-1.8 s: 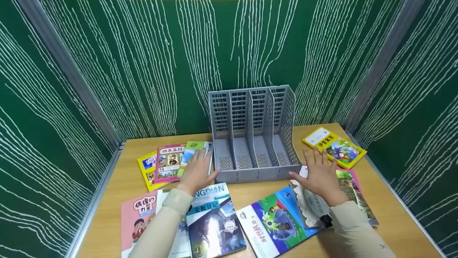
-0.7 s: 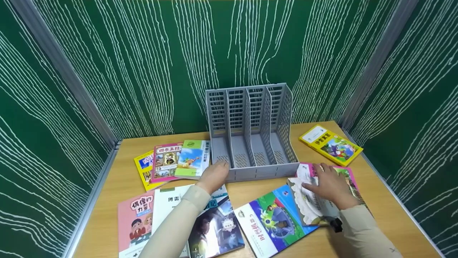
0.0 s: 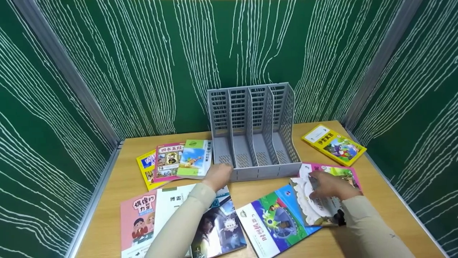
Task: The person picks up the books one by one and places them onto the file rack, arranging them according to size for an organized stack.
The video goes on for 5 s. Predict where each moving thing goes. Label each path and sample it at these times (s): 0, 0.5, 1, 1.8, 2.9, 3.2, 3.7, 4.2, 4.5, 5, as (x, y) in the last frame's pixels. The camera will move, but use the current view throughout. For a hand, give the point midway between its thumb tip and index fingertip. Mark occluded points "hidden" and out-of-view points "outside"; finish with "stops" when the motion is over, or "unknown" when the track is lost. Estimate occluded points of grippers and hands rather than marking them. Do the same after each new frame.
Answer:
cream and brown book with an oval title panel: (327, 201) (327, 200) (327, 199) (329, 201) (335, 199) (331, 194) (321, 177) (313, 167) (302, 163) (282, 161)
left hand: (238, 171) (239, 171) (239, 170) (239, 171) (238, 171) (238, 172) (238, 173) (245, 166) (248, 166) (260, 164)
right hand: (318, 184) (316, 186) (315, 186) (317, 184) (326, 175) (327, 167) (327, 153) (326, 145) (318, 144) (301, 144)

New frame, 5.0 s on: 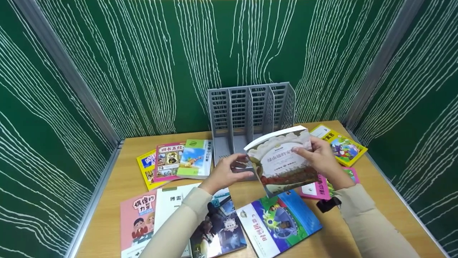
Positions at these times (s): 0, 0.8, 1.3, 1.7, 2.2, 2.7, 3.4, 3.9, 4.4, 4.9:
cream and brown book with an oval title panel: (283, 161) (267, 165) (254, 161) (239, 146) (220, 132) (214, 128) (214, 127) (214, 130) stops
left hand: (260, 164) (262, 157) (254, 155) (238, 146) (219, 140) (216, 138) (221, 133) (224, 138) (224, 141) (226, 137)
right hand: (302, 144) (285, 147) (290, 139) (293, 143) (286, 157) (283, 163) stops

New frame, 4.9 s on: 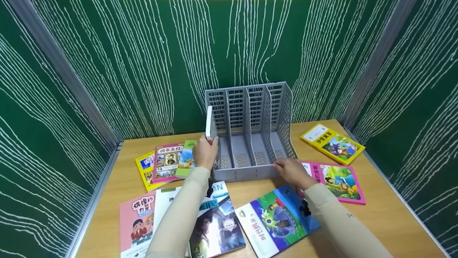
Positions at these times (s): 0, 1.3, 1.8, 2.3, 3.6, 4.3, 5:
blue, green and white illustrated book: (277, 221) (277, 221) (277, 220) (279, 220) (278, 207) (277, 190) (268, 173)
left hand: (223, 137) (235, 158) (238, 170) (236, 170) (235, 170) (236, 171) (236, 157)
right hand: (281, 164) (285, 187) (279, 198) (280, 202) (283, 189) (289, 173) (288, 160)

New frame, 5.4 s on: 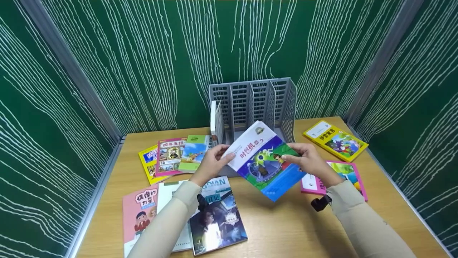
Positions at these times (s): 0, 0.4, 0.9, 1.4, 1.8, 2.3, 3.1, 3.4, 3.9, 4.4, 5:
blue, green and white illustrated book: (266, 161) (258, 158) (255, 161) (253, 159) (240, 145) (226, 126) (215, 125) (222, 126) (224, 129) stops
left hand: (243, 150) (246, 150) (245, 151) (246, 150) (236, 141) (225, 133) (222, 131) (231, 132) (235, 134) (236, 136) (236, 139)
right hand: (289, 151) (285, 151) (281, 154) (279, 151) (284, 146) (283, 152) (285, 162) (284, 161) stops

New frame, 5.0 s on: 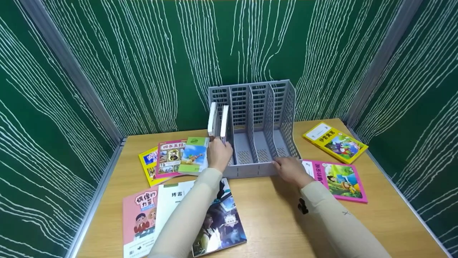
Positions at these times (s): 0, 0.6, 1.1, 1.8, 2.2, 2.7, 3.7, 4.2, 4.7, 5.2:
teal and white JINGDIAN book with a girl on the cover: (216, 214) (216, 214) (216, 214) (216, 214) (216, 214) (219, 216) (219, 211) (221, 196) (228, 174) (235, 155)
left hand: (235, 141) (232, 145) (230, 146) (217, 180) (212, 193) (212, 190) (219, 183) (220, 173) (218, 157) (221, 148)

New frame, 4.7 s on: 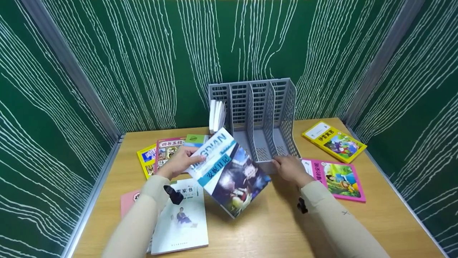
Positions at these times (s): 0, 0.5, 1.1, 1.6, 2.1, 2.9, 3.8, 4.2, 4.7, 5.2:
teal and white JINGDIAN book with a girl on the cover: (228, 172) (236, 154) (245, 145) (246, 145) (248, 148) (239, 139) (241, 123) (237, 117) (237, 120) (229, 129)
left hand: (218, 155) (221, 146) (229, 143) (233, 144) (239, 146) (236, 144) (234, 162) stops
right hand: (282, 161) (286, 150) (276, 137) (252, 161) (255, 158) (263, 146) (254, 125) (248, 118) (246, 123) (238, 134)

